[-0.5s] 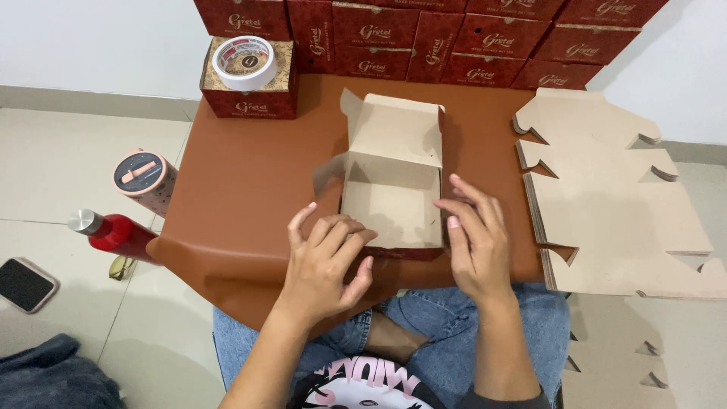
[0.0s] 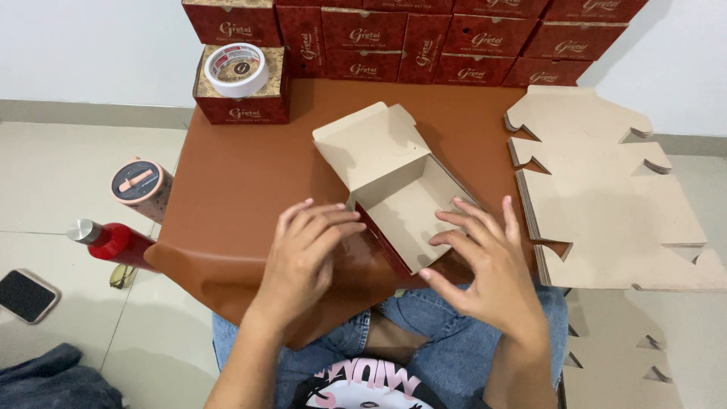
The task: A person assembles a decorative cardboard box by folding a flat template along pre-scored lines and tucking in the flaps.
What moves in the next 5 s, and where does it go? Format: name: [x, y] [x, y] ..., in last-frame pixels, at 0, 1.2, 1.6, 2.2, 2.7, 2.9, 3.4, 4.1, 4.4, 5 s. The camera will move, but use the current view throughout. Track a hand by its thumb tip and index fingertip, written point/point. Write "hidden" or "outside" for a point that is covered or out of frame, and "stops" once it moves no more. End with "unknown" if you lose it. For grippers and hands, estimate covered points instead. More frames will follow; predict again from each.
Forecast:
red cardboard box with tan patterned lid: [409, 209] [416, 204] [418, 204] [391, 212] [396, 203] [396, 203] [395, 200] [401, 198] stops
left hand: [334, 243]/[365, 229] [381, 231]/[384, 224] [391, 237]/[397, 223] [361, 232]/[356, 188] [324, 169]/[318, 144] [310, 126]/[325, 118] [362, 131]/[350, 106] [353, 212]/[357, 157] [367, 220]/[357, 157] [354, 218]/[376, 180]
right hand: [421, 271]/[430, 250] [409, 255]/[407, 255] [405, 255]/[405, 254] [441, 232]/[436, 215] [471, 181]/[464, 166] [465, 140]/[454, 136] [443, 129]/[453, 115] [442, 205]/[446, 159] [446, 209]/[450, 160] [453, 202]/[444, 178]

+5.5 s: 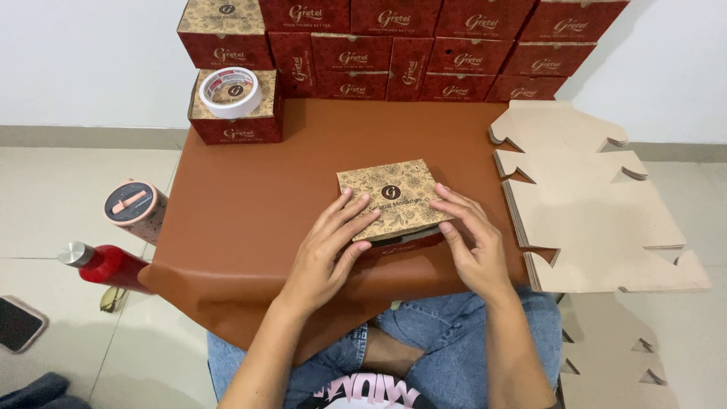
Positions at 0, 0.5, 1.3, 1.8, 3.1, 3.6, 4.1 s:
red cardboard box with tan patterned lid: [392, 207] [391, 203] [389, 203] [306, 161] outside stops
left hand: [368, 242]/[380, 212] [371, 244]/[380, 217] [371, 246]/[372, 221] [277, 218]/[242, 172] [195, 15]/outside [251, 103]/[227, 57] [384, 236]/[377, 200]
right hand: [440, 220]/[429, 203] [443, 221]/[429, 207] [436, 230]/[427, 209] [353, 209]/[350, 169] [258, 14]/outside [331, 137]/[330, 108] [412, 240]/[427, 208]

